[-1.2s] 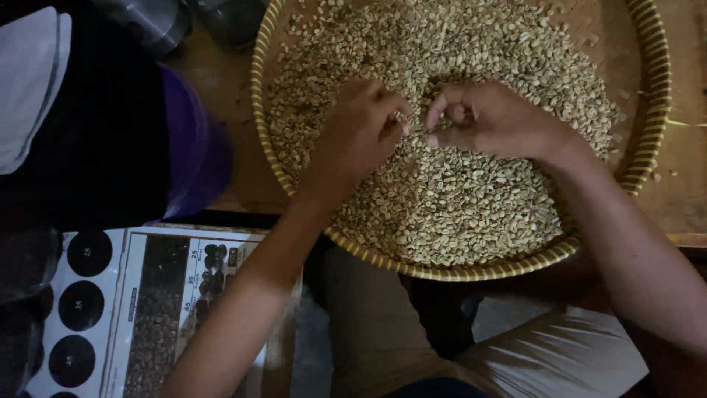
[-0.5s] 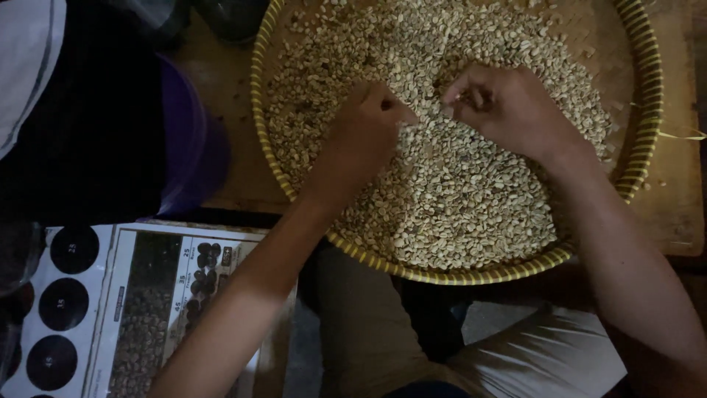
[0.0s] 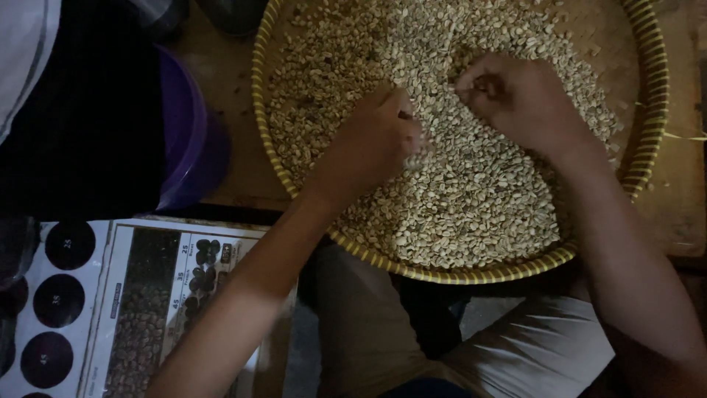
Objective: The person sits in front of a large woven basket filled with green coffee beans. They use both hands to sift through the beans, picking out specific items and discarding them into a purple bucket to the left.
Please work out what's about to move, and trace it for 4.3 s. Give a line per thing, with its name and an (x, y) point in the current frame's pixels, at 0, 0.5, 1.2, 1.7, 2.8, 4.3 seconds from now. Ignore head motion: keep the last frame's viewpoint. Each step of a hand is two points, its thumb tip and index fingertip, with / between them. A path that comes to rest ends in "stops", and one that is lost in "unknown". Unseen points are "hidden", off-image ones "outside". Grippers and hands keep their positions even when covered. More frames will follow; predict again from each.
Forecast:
small bunch of picked coffee beans: (488, 86) (461, 111) (475, 100) (472, 101) hidden hidden
left hand: (405, 146)/(411, 135) (393, 124)/(414, 113) (425, 149)/(424, 147) (428, 163)/(436, 164) (427, 117)/(421, 103) (434, 173)/(432, 164)
right hand: (467, 99)/(459, 89) (439, 135)/(436, 114) (458, 113)/(450, 105) (454, 119)/(450, 108) (456, 109)/(450, 125) (475, 81)/(492, 112)

